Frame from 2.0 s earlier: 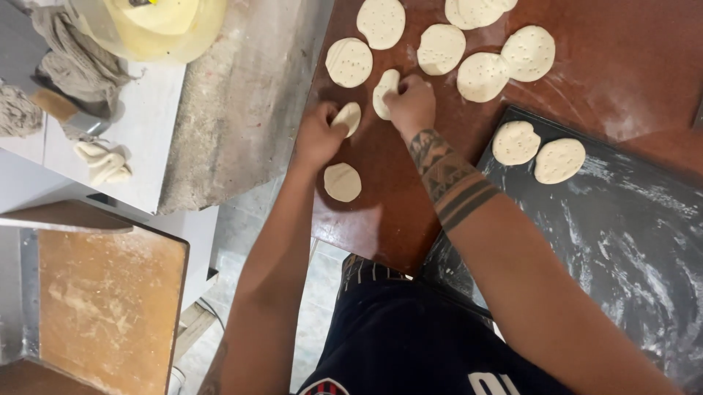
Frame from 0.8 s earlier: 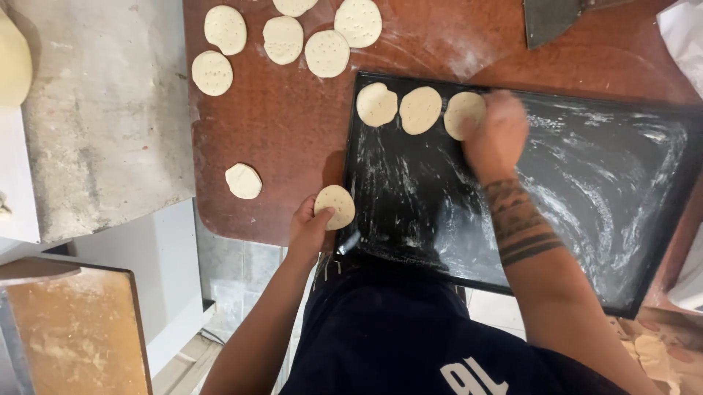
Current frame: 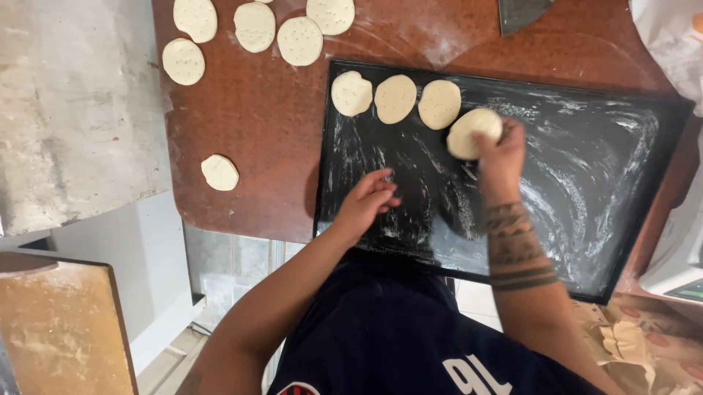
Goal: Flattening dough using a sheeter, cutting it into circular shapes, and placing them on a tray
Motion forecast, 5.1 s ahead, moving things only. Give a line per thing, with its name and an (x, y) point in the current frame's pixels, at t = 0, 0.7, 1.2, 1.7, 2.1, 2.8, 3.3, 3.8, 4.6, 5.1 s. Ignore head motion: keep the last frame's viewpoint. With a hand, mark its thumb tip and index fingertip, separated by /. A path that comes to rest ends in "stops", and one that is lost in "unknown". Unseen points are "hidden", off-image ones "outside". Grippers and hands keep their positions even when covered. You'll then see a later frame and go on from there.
round dough disc: (475, 133) (485, 114) stops
round dough disc: (220, 172) (220, 172) (243, 169) (482, 170) (526, 118) (533, 114) (530, 125) stops
round dough disc: hidden hidden hidden hidden hidden hidden hidden hidden (358, 161) (345, 146)
stack of dough discs: outside outside outside outside outside outside outside outside (281, 171) (291, 179)
left hand: (385, 193)/(384, 169) (204, 185)/(192, 181) (250, 180)/(237, 174) (352, 223)/(351, 209) (333, 229)/(333, 219) (313, 228)/(313, 218) (241, 226)/(247, 219) (192, 164)/(203, 150) (253, 154)/(274, 154) (272, 165)/(285, 161)
right hand: (471, 136)/(491, 123) (484, 123)/(507, 115) (392, 180)/(396, 172) (482, 169)/(489, 156) (521, 113)/(539, 96) (476, 114)/(486, 96) outside outside (356, 159)/(373, 145) (346, 144)/(363, 135)

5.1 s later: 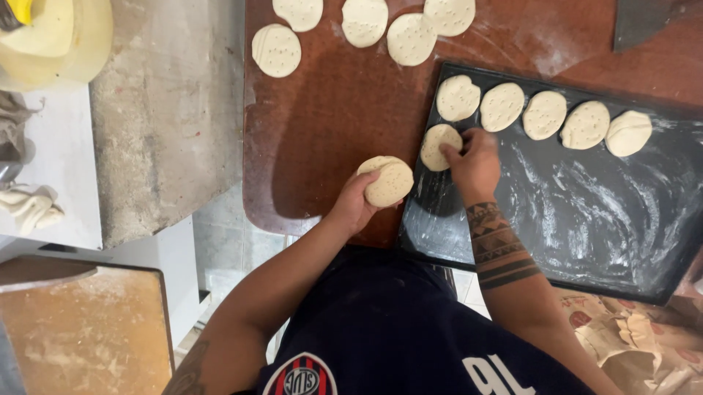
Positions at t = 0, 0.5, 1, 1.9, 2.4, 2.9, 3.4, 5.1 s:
round dough disc: hidden (404, 212) (429, 195) stops
round dough disc: hidden hidden hidden (398, 268) (420, 247) (423, 247) (431, 240) (431, 240)
stack of dough discs: (387, 181) (392, 187) (378, 183) (391, 224) (370, 236) (383, 241) (467, 219) (488, 158)
left hand: (378, 166)/(385, 162) (389, 172)/(394, 174) (358, 169)/(374, 170) (381, 213)/(385, 213) (356, 228)/(359, 227) (371, 234)/(373, 232) (434, 231)/(432, 216) unknown
right hand: (448, 146)/(466, 137) (401, 219)/(412, 209) (436, 196)/(450, 182) (396, 268)/(407, 260) (423, 238)/(431, 223) (417, 238)/(436, 223) (464, 218)/(474, 213) (477, 232)/(483, 226)

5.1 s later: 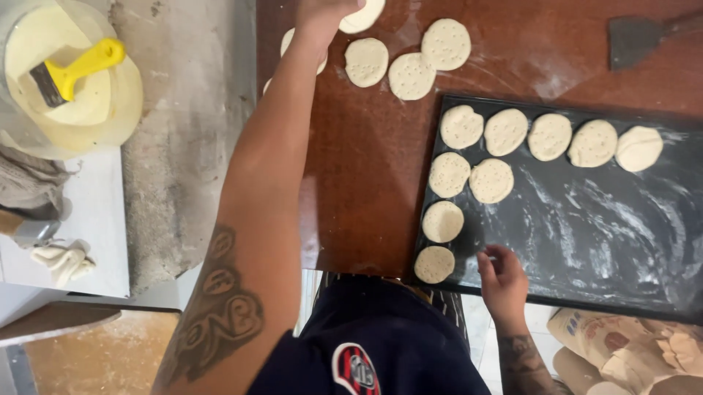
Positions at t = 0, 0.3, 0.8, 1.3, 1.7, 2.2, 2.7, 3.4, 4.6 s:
stack of dough discs: hidden (403, 141) (459, 282) (455, 255) (449, 264) (469, 269) (437, 257) (430, 258) (437, 265)
round dough disc: hidden hidden hidden (538, 215) (527, 189) stops
round dough disc: hidden hidden hidden hidden hidden hidden (486, 273) (480, 230) (480, 229)
right hand: (484, 257)/(489, 251) (476, 237)/(481, 224) (465, 287)/(475, 273) (537, 220)/(552, 209) (530, 183)/(545, 167) (477, 284)/(475, 258) (486, 278)/(501, 274) (487, 231)/(501, 219) (480, 319)/(483, 311)

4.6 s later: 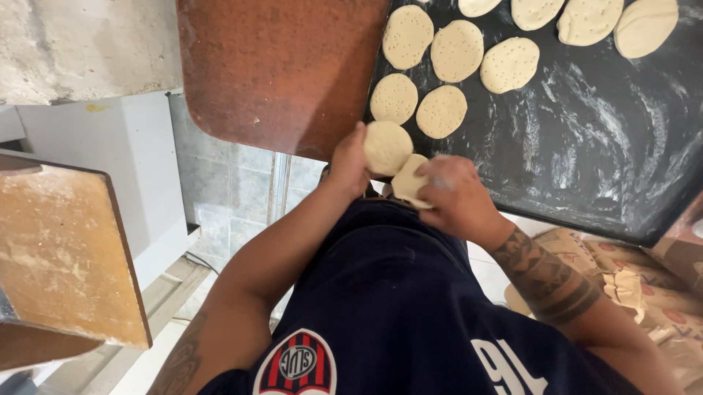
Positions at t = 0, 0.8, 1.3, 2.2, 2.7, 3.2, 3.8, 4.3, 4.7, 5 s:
stack of dough discs: (386, 147) (375, 145) (403, 158) (414, 164) (421, 161) (417, 153) (383, 135) (385, 140) (397, 142) (445, 171)
round dough disc: (411, 181) (425, 163) (431, 162) stops
round dough disc: hidden hidden hidden hidden hidden (429, 184) (488, 130) (484, 123) (488, 120) (491, 120)
left hand: (364, 120)/(379, 131) (347, 118)/(363, 129) (390, 133)/(392, 139) (411, 140)/(416, 149) (413, 131)/(416, 139) (414, 137)/(403, 132) (377, 123)/(368, 119) (380, 126)/(371, 123) (393, 129)/(386, 124) (439, 155)/(436, 146)
right hand: (417, 202)/(421, 194) (427, 160)/(445, 143) (412, 161)/(432, 129) (425, 163)/(421, 160) (430, 175)/(432, 162) (433, 195)/(443, 190) (483, 139)/(494, 112) (484, 126)/(500, 102) (493, 121)/(524, 103) (475, 165)/(479, 155)

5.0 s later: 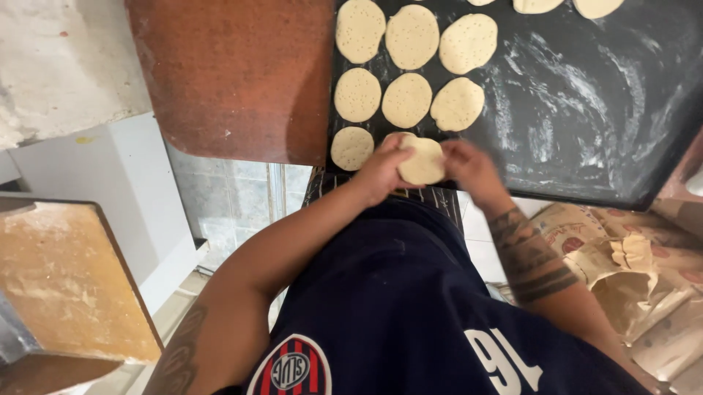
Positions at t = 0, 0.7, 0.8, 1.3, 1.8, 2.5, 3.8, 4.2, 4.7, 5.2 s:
stack of dough discs: (421, 160) (444, 157) (451, 157) (454, 158) (443, 155) stops
round dough disc: hidden hidden hidden hidden outside outside (455, 139) (528, 61) (522, 47) (519, 44)
round dough disc: hidden hidden hidden hidden hidden outside (435, 108) (422, 97) (455, 130) (501, 112)
left hand: (409, 145)/(406, 136) (429, 163)/(420, 163) (436, 154)/(436, 146) (441, 162)/(451, 151) outside outside (423, 88)/(425, 97) (429, 97)/(416, 87) (460, 124)/(451, 120) (513, 124)/(490, 108)
right hand: (446, 151)/(450, 140) (445, 158)/(459, 130) (449, 160)/(471, 134) (451, 175)/(467, 153) (457, 179)/(471, 162) (402, 179)/(410, 168) (457, 148)/(469, 137) (533, 58)/(561, 46) (529, 52)/(558, 28) (513, 104)/(522, 97)

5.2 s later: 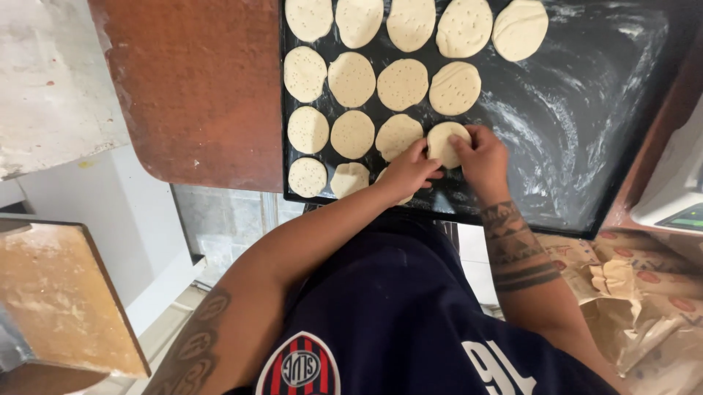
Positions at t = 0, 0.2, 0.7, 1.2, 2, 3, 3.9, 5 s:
round dough disc: hidden hidden hidden outside (461, 140) (497, 85) stops
round dough disc: outside outside outside outside outside (363, 142) (486, 143) (484, 139)
left hand: (442, 159)/(431, 142) (431, 172)/(420, 143) (400, 128)/(402, 93) outside outside (358, 143)/(348, 120) (389, 172)/(390, 162) outside
right hand: (454, 138)/(464, 131) (449, 136)/(461, 126) (452, 139)/(475, 135) (394, 151)/(403, 147) (460, 135)/(470, 131) (498, 91)/(520, 87) (481, 133)/(501, 126) (392, 222)/(397, 217)

